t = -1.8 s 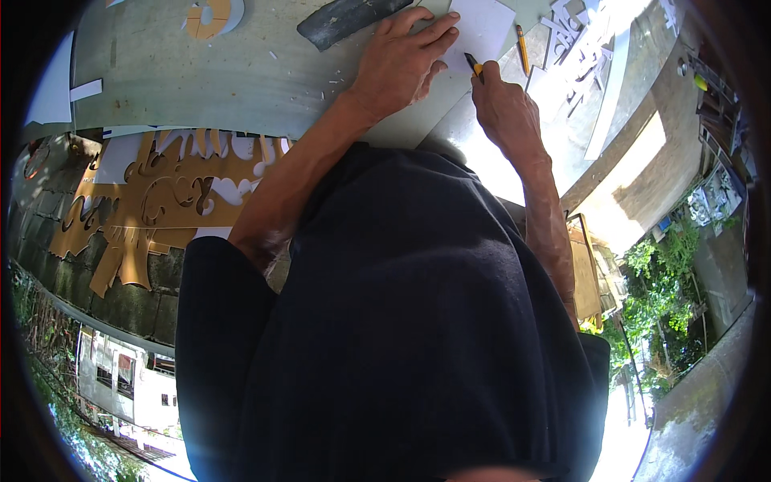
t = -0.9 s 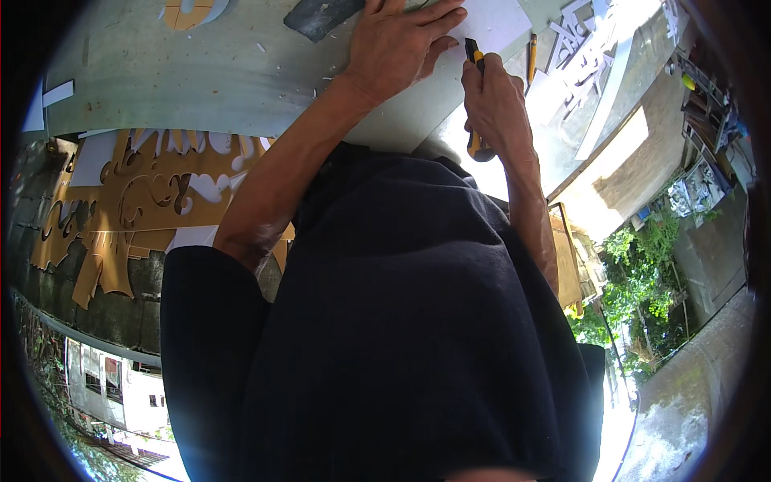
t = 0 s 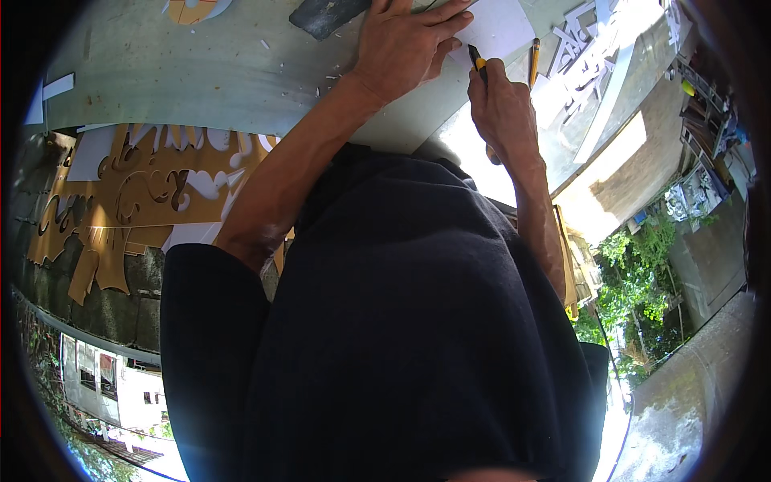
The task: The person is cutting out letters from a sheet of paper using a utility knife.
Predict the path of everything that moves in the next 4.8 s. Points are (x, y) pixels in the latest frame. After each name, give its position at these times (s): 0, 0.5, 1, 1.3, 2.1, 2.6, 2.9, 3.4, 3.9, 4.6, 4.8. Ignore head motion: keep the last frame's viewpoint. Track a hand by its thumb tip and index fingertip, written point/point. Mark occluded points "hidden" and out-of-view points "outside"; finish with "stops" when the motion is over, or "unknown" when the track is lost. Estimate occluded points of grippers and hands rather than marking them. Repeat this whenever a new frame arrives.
yellow and black utility knife: (482, 75) (509, 79) (492, 67) (491, 68) (491, 67) (491, 66) (487, 58) stops
right hand: (472, 74)/(484, 81) (494, 83)/(505, 91) (480, 69)/(494, 76) stops

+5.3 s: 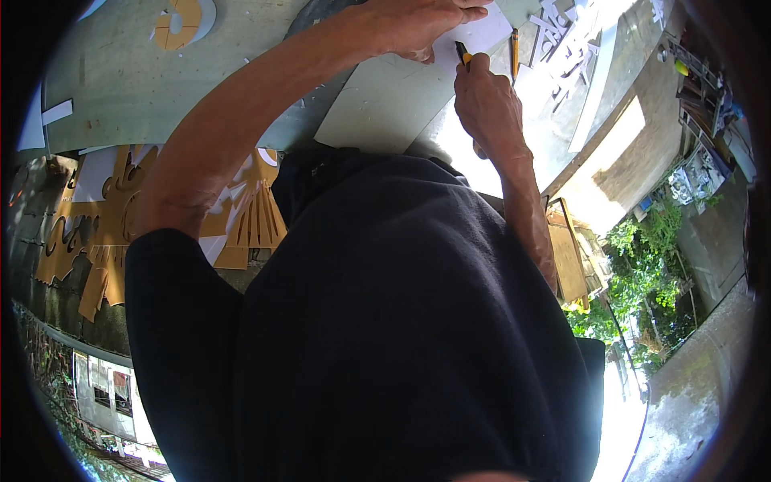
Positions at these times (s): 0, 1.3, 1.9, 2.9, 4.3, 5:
yellow and black utility knife: (466, 59) (462, 70) (459, 72) (458, 74) (465, 78) (458, 85)
small white paper sheet: (472, 35) (441, 50) (441, 51) hidden (441, 67) (442, 71)
left hand: (424, 51)/(480, 8) (416, 80)/(455, 19) (420, 79)/(461, 24) unknown
right hand: (460, 69)/(472, 76) (466, 81)/(478, 79) (461, 86)/(472, 88) (458, 90)/(470, 92) (470, 90)/(481, 89) (456, 98)/(469, 101)

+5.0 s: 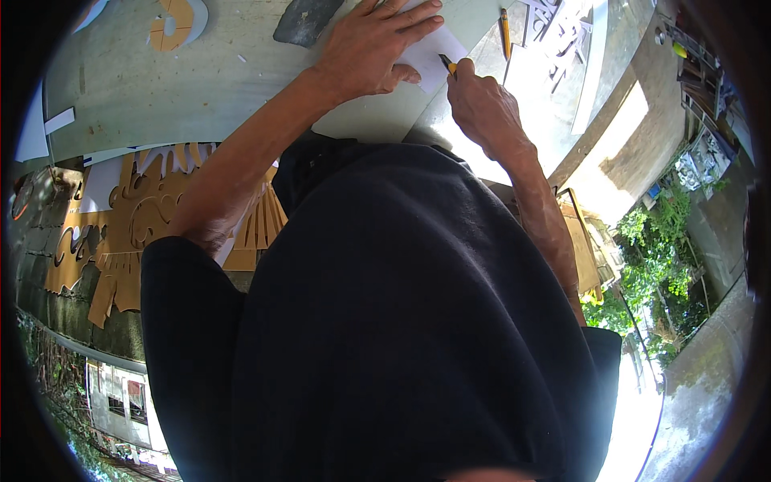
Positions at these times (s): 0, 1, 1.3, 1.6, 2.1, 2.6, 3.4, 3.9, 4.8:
yellow and black utility knife: (452, 69) (459, 76) (456, 79) (455, 81) (457, 82) (452, 89) (457, 93) (445, 94) (441, 131)
small white paper sheet: (434, 55) (433, 56) (435, 55) (435, 56) (431, 61) (431, 60) (428, 64) (426, 64) (423, 76)
left hand: (417, 76)/(438, 18) (425, 83)/(435, 34) (428, 83)/(434, 35) (428, 82)/(434, 35) (411, 87)/(431, 50) (411, 86)/(431, 53) (407, 89)/(423, 49) (410, 87)/(421, 50) (398, 102)/(406, 65)
right hand: (451, 82)/(464, 85) (458, 87)/(467, 92) (449, 90)/(461, 95) (445, 91)/(454, 102) (451, 94)/(462, 102) (442, 96)/(446, 111) (448, 95)/(457, 104) (436, 101)/(447, 108) (433, 104)/(435, 121)

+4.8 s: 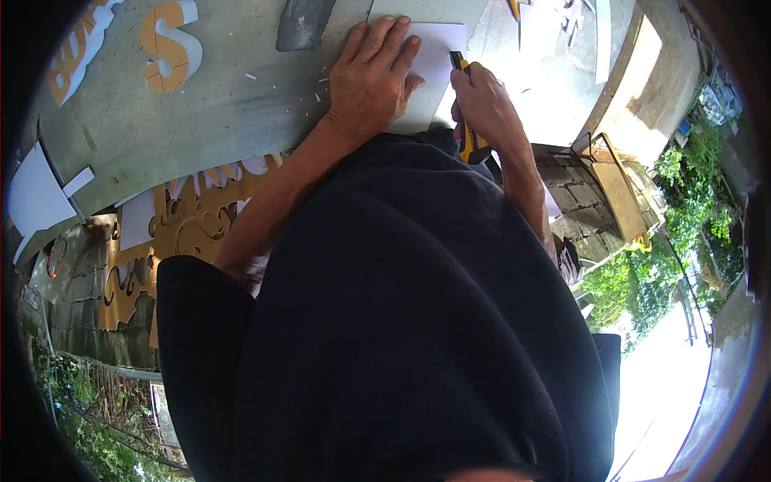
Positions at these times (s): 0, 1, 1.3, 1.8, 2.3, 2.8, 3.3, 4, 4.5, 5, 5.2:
yellow and black utility knife: (466, 102) (455, 111) (475, 114) (474, 71) (452, 80) (448, 66) (448, 64) (446, 51) stops
small white paper sheet: (436, 52) (434, 51) (434, 48) (420, 54) (419, 60) (415, 53) (413, 53) (415, 58) stops
left hand: (418, 81)/(416, 45) (418, 82)/(414, 46) (419, 78)/(413, 42) (384, 77)/(392, 47) (405, 88)/(410, 31) (406, 80)/(399, 19) (407, 81)/(400, 18) (411, 90)/(403, 20) (414, 91)/(407, 22) unknown
right hand: (453, 77)/(458, 93) (453, 76)/(449, 95) (472, 88)/(468, 106) (483, 49)/(474, 56) (441, 73)/(448, 83) (435, 59)/(447, 66) (434, 58)/(446, 67) (437, 53)/(450, 57) stops

